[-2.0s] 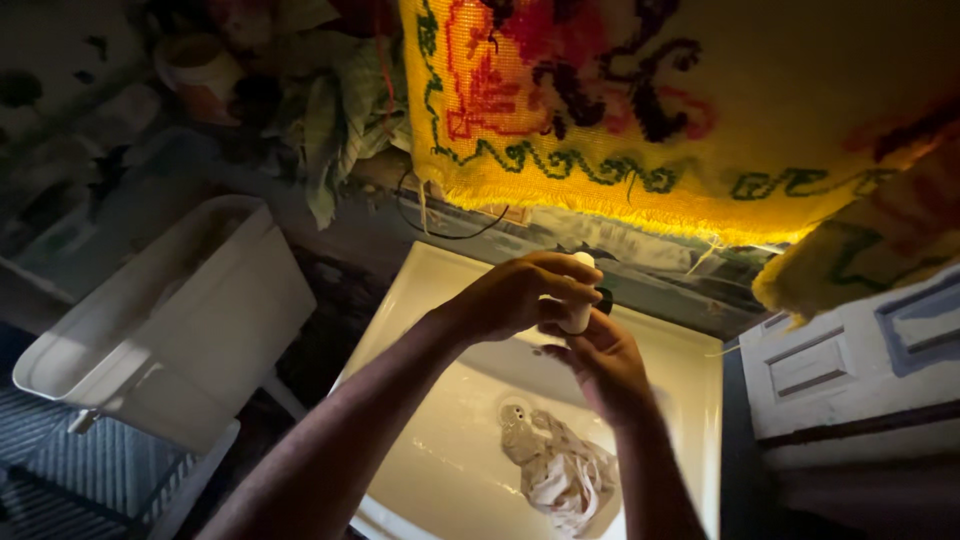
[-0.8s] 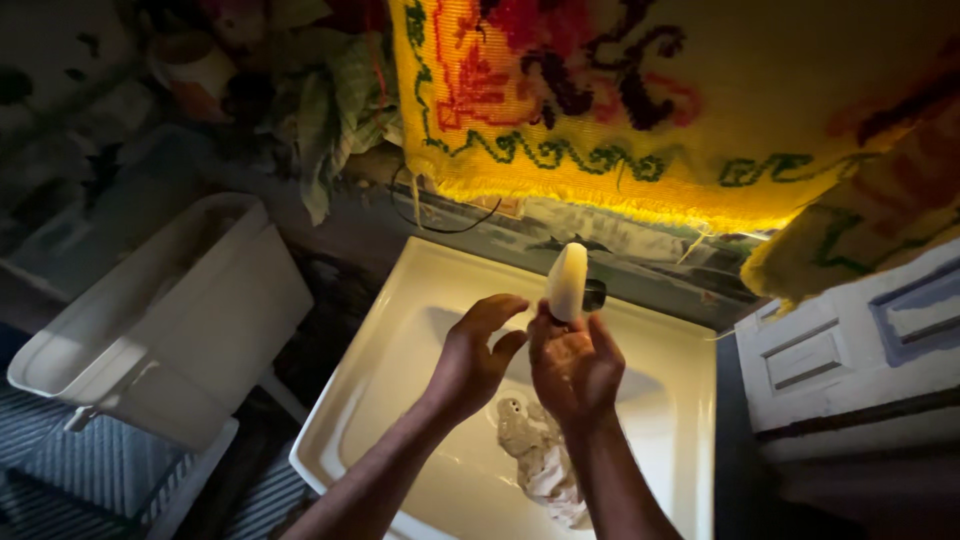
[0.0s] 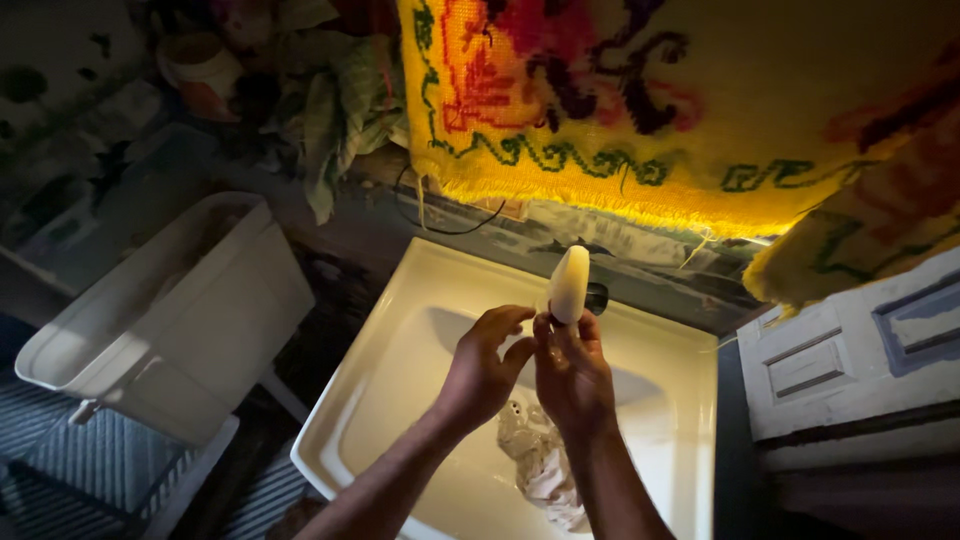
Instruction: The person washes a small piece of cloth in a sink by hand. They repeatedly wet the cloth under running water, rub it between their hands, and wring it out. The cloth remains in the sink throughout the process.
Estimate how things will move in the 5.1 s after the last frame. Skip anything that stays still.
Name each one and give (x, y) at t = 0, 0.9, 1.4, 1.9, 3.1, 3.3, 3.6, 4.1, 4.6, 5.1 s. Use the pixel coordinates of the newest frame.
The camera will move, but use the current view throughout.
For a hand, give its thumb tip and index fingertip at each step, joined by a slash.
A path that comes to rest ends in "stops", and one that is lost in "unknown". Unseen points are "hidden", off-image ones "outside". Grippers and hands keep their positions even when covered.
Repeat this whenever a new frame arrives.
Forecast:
left hand: (533, 344)/(529, 312) (516, 350)/(507, 315) (566, 325)/(576, 307) (577, 334)/(574, 308) (591, 341)/(570, 302) (575, 331)/(584, 300) (584, 337)/(576, 312) (580, 331)/(588, 309) (567, 331)/(576, 307) (591, 334)/(574, 308)
right hand: (575, 325)/(570, 313) (562, 377)/(558, 363) (567, 397)/(565, 394) (574, 398)/(570, 394) (576, 407)/(572, 406) (578, 412)/(576, 409) (577, 414)/(573, 412) (575, 422)/(571, 419) (574, 425)/(570, 420) (569, 429)/(567, 425)

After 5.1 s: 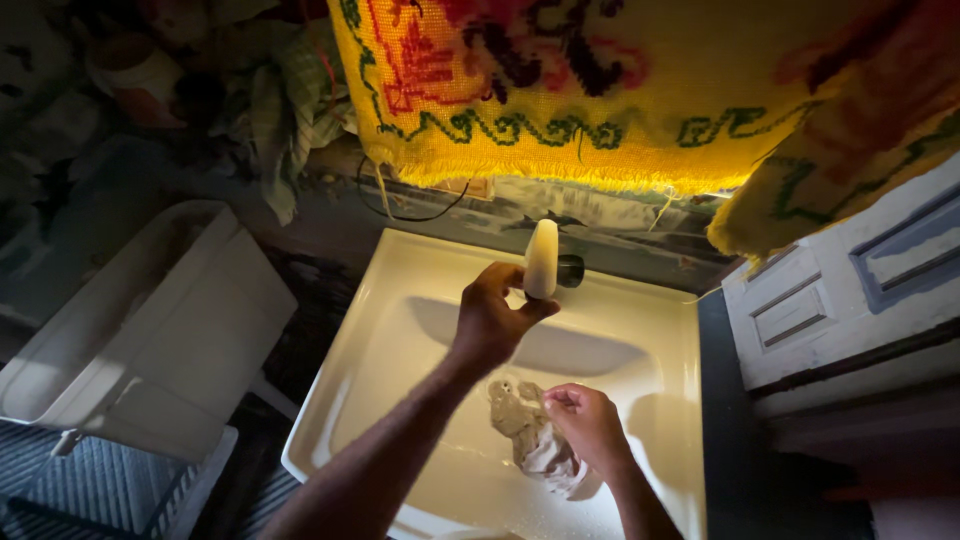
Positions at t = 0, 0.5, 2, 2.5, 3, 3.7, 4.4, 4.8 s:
left hand: (555, 308)/(536, 285) (548, 309)/(535, 289) (547, 306)/(530, 285) (541, 310)/(540, 287) (530, 303)/(540, 285) (530, 300)/(546, 284) (544, 306)/(533, 279) (479, 340)/(475, 319)

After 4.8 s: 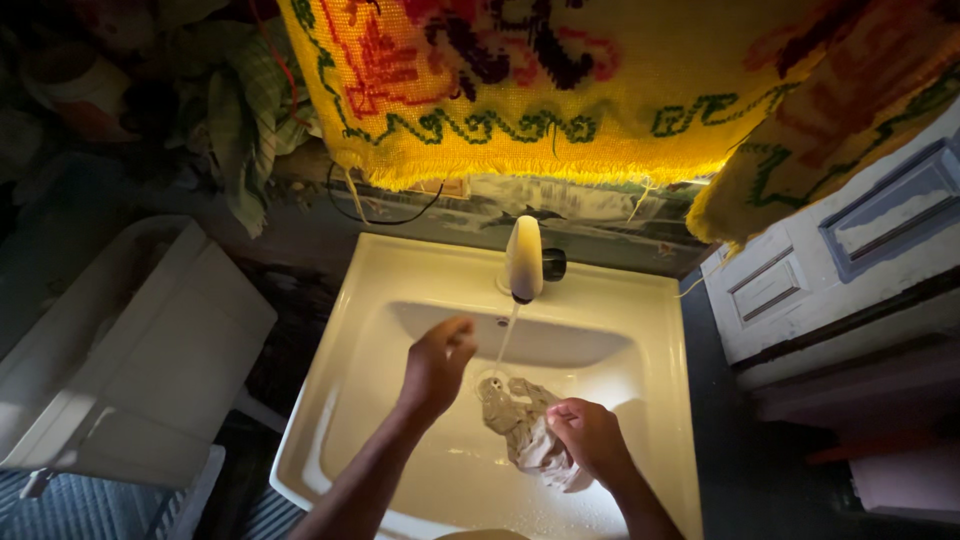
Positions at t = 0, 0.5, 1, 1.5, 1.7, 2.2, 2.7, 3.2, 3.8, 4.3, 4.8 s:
small off-white cloth: (531, 435) (531, 435) (531, 435) (531, 435) (531, 435) (531, 435) (532, 440) (528, 439) (511, 355) (522, 327) (496, 357)
left hand: (475, 342)/(469, 320) (474, 389)/(478, 378) (449, 385)/(455, 380) (448, 391)/(454, 386) (447, 393)/(453, 388) (455, 385)/(458, 380) (531, 311)/(540, 289) (500, 314)/(494, 291) (493, 319)/(495, 335) (530, 334)/(527, 323) (486, 366)/(484, 352)
right hand: (552, 418)/(552, 412) (541, 390)/(531, 388) (549, 329)/(524, 297) (557, 325)/(538, 293) (551, 319)/(527, 286) (544, 424)/(543, 400) (550, 443)/(551, 411) (540, 424)/(535, 425) (527, 331)/(518, 333) (537, 303)/(509, 310) (502, 353)/(488, 346)

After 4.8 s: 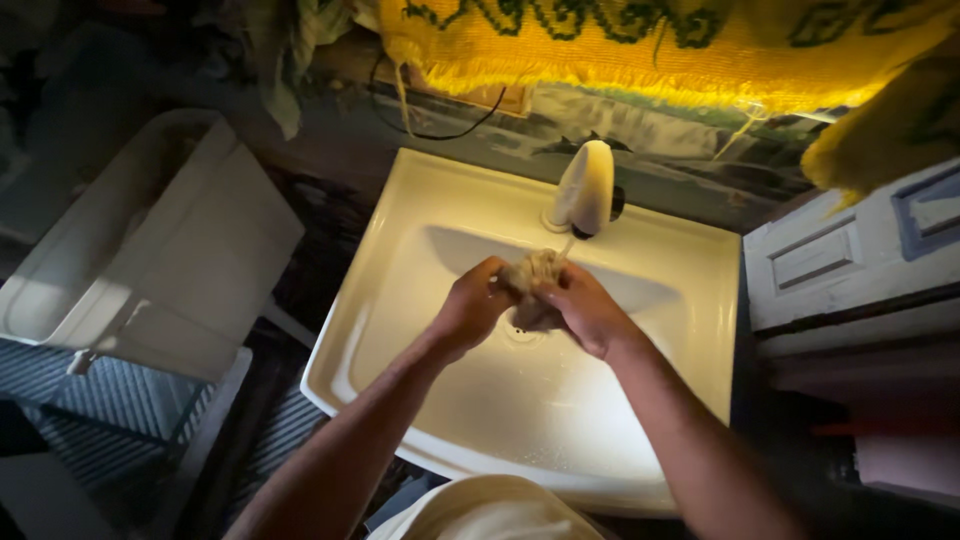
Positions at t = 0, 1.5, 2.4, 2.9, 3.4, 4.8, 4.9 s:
small off-white cloth: (534, 285) (528, 324) (508, 317) (520, 316) (484, 314) (658, 151) (654, 155)
left hand: (518, 295)/(516, 280) (444, 344)/(442, 343) (452, 342)/(451, 341) (449, 343)/(448, 343) (441, 341)/(440, 342) (536, 201)/(530, 189) (584, 167)/(569, 141)
right hand: (537, 283)/(521, 275) (520, 330)/(522, 329) (510, 316)/(516, 325) (516, 326)/(518, 326) (485, 326)/(484, 310) (610, 199)/(621, 172) (598, 187)/(604, 164)

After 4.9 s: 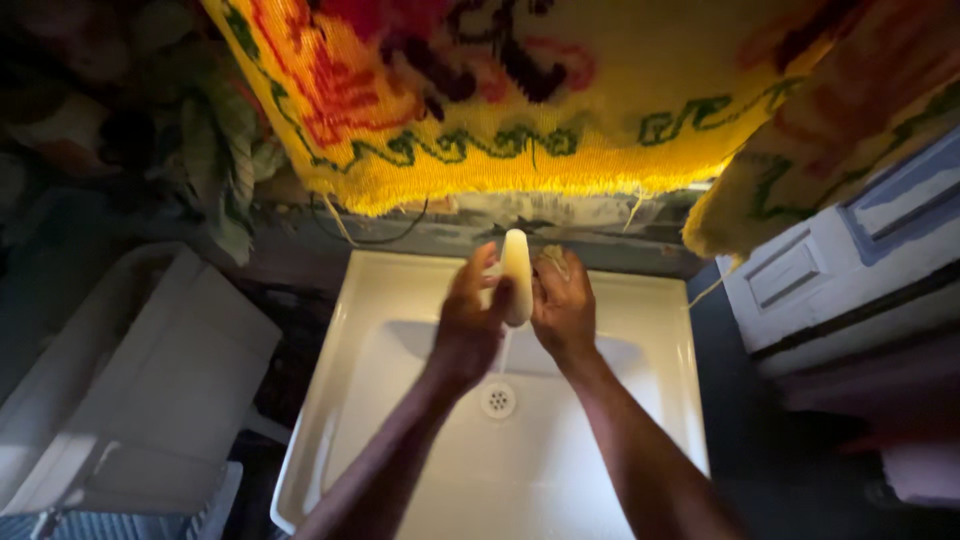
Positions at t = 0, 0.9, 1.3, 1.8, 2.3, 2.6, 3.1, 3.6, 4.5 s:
small off-white cloth: (552, 264) (528, 273) (524, 277) (505, 335) (521, 297) (526, 298) (541, 287) (548, 294) (596, 306)
left hand: (504, 274)/(491, 249) (515, 256)/(504, 238) (516, 258)/(502, 243) (522, 254)/(515, 256) (519, 251)/(513, 247) (518, 245)/(511, 240) (515, 254)/(513, 251) (523, 242)/(516, 236) (521, 255)/(524, 259)
right hand: (535, 276)/(536, 255) (523, 271)/(525, 248) (526, 283)/(524, 248) (521, 313)/(515, 297) (519, 284)/(518, 276) (536, 285)/(527, 277) (562, 251)/(549, 253) (555, 252)/(541, 256) (612, 288)/(599, 275)

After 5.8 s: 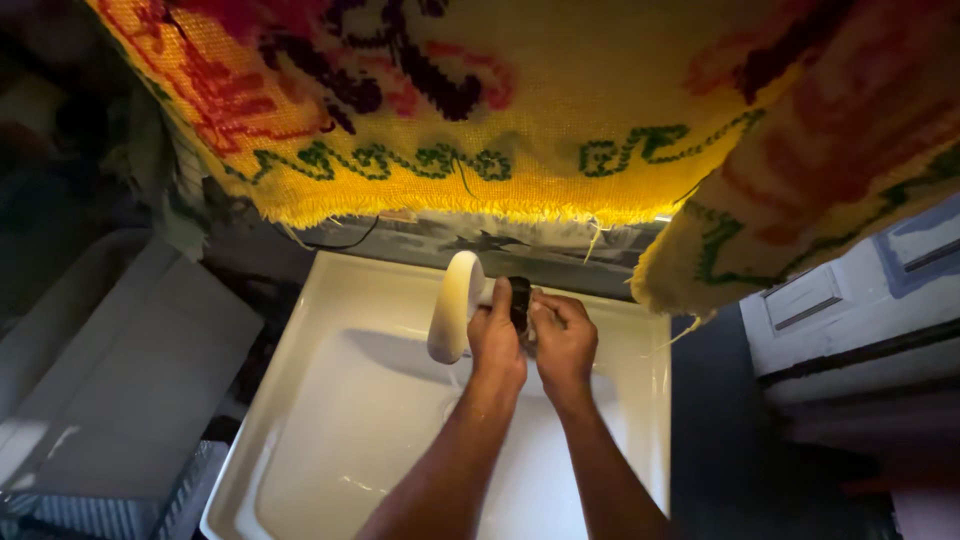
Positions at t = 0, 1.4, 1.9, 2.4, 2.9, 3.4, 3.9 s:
small off-white cloth: (535, 326) (536, 303) (534, 312) (509, 302) (493, 280) hidden hidden
left hand: (499, 283)/(508, 281) (511, 277)/(508, 270) (504, 281)/(514, 279) (496, 308)/(510, 299) (496, 317)/(517, 304) (405, 397)/(417, 391) (434, 300)/(433, 259)
right hand: (538, 301)/(539, 294) (537, 275)/(534, 272) (538, 282)/(533, 278) (509, 287)/(512, 274) (496, 289)/(499, 242) (492, 347)/(492, 308) (495, 319)/(494, 279)

